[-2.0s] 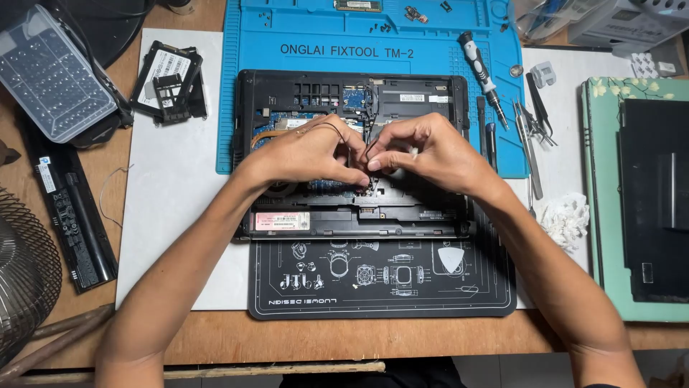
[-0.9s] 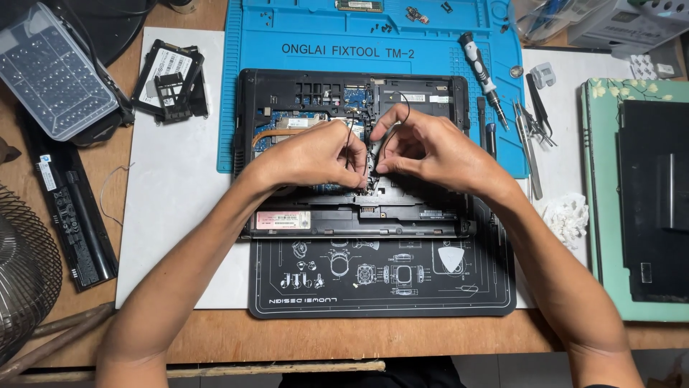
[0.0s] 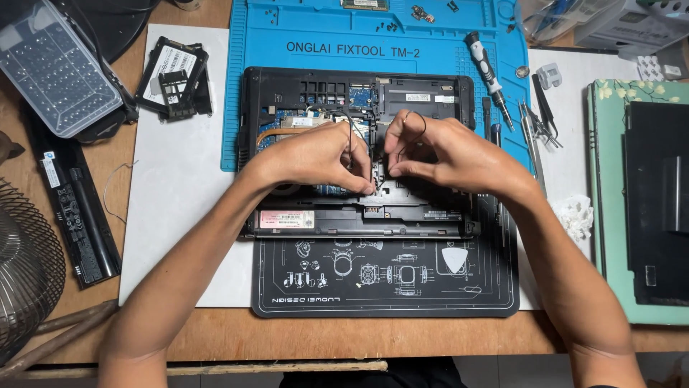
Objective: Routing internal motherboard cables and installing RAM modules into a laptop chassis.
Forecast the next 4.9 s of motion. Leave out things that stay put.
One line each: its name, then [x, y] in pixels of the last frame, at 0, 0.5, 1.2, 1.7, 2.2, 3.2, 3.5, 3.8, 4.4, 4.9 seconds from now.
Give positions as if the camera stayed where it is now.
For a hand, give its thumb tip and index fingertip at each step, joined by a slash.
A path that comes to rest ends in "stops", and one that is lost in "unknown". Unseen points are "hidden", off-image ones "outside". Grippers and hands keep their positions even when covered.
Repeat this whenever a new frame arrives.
thin black laptop cables: [390, 142] [384, 141] [397, 146] [407, 155] [411, 151] [409, 142] [420, 148] [421, 147] [414, 142] [408, 139]
left hand: [367, 194]/[371, 190] [367, 192]/[372, 188] [373, 192]/[376, 183] [383, 186]/[384, 172] [386, 186]/[384, 176] [374, 186]/[374, 180] [383, 187]/[381, 182] [383, 185]/[381, 180] [379, 181]/[368, 162] [368, 205]/[367, 196]
right hand: [392, 178]/[389, 154] [382, 172]/[383, 145] [399, 186]/[396, 170] [405, 191]/[399, 181] [398, 191]/[399, 185] [379, 180]/[389, 174] [384, 181]/[397, 184] [384, 182]/[397, 184] [374, 183]/[383, 171] [372, 178]/[384, 177]

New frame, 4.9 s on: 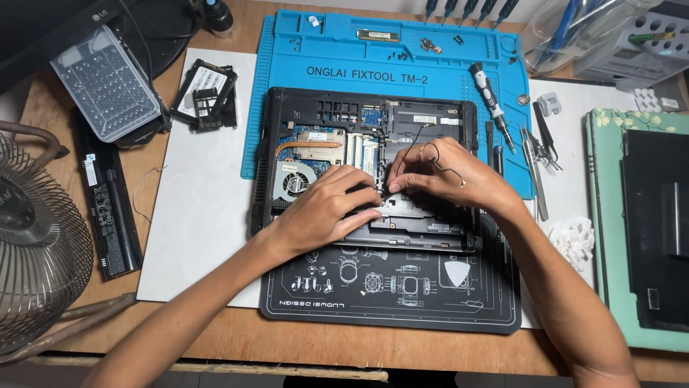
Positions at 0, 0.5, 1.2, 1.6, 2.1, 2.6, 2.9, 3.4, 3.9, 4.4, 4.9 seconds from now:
thin black laptop cables: [416, 153] [413, 151] [416, 154] [414, 160] [416, 156] [429, 156] [429, 157] [411, 188] [424, 162] [422, 166] [391, 184]
right hand: [381, 187]/[392, 187] [381, 187]/[392, 187] [391, 184]/[397, 185] [389, 178]/[393, 178] [395, 179]/[396, 181] [394, 179]/[393, 178] [394, 185]/[398, 186] [395, 173]/[381, 174] [394, 177]/[404, 182] [396, 187]/[398, 185] [396, 191]/[399, 182]

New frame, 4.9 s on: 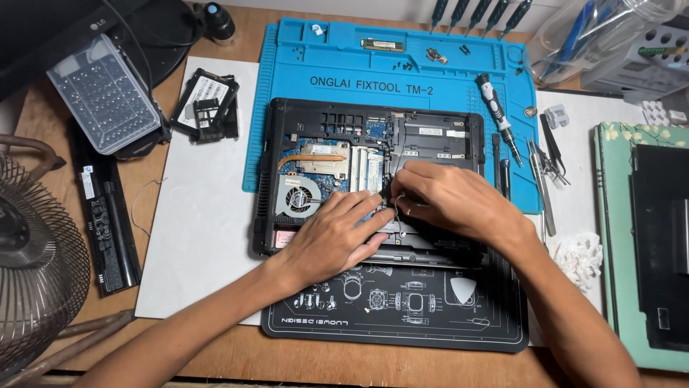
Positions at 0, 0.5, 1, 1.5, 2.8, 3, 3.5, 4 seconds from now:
thin black laptop cables: [397, 200] [413, 197] [416, 202] [434, 181] [404, 186] [384, 204] [385, 207] [395, 202]

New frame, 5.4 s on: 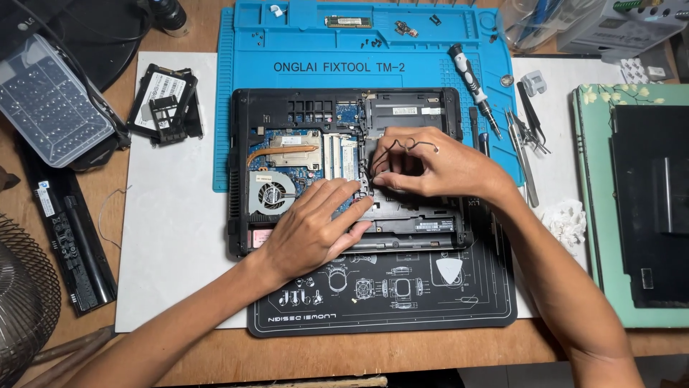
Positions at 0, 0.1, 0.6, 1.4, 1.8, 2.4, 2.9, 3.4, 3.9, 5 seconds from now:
thin black laptop cables: [394, 149] [397, 145] [396, 147] [401, 151] [402, 153] [399, 164] [394, 175] [393, 171] [402, 155] [398, 138]
right hand: [377, 182]/[378, 174] [369, 184]/[373, 169] [383, 174]/[369, 148] [375, 175]/[373, 169] [375, 172]/[378, 166] [370, 170]/[370, 171] [371, 171]/[369, 171] [366, 165]/[364, 166] [370, 170]/[370, 154] [379, 158]/[368, 149]

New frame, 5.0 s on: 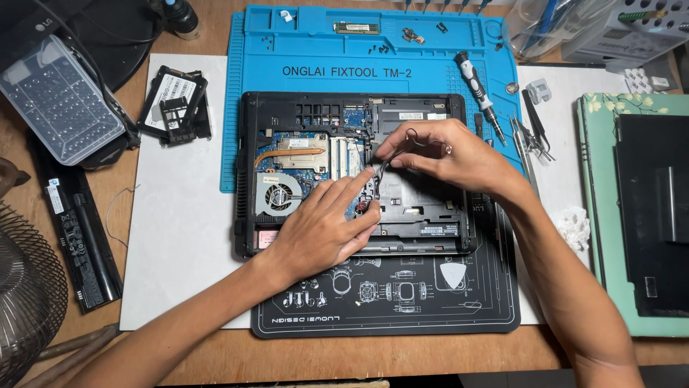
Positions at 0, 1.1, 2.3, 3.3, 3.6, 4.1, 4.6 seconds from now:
thin black laptop cables: [405, 142] [397, 136] [411, 158] [402, 147] [396, 159] [409, 164] [409, 163]
right hand: [386, 161]/[375, 153] [386, 171]/[377, 148] [393, 171]/[391, 170] [400, 152]/[377, 156] [394, 169]/[389, 158] [386, 182]/[384, 176] [387, 178]/[385, 184]

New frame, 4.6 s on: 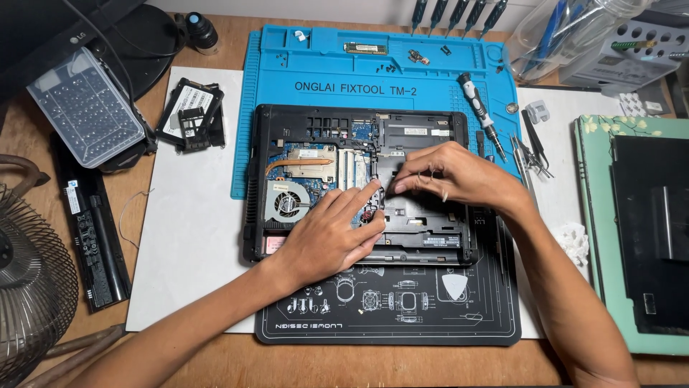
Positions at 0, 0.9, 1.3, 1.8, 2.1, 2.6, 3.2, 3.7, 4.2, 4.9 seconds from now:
thin black laptop cables: [413, 175] [403, 154] [411, 156] [408, 161] [402, 168] [402, 171] [403, 166] [405, 168] [401, 166] [391, 155]
left hand: [376, 236]/[380, 222] [375, 235]/[380, 223] [377, 235]/[386, 215] [376, 236]/[382, 202] stops
right hand: [393, 189]/[390, 195] [390, 179]/[385, 179] [391, 183]/[390, 183] [389, 184]/[391, 181] [390, 185]/[394, 178] [386, 178]/[392, 179] [386, 176]/[390, 176] [386, 177]/[388, 181] [395, 176]/[389, 182] [397, 181]/[398, 179]

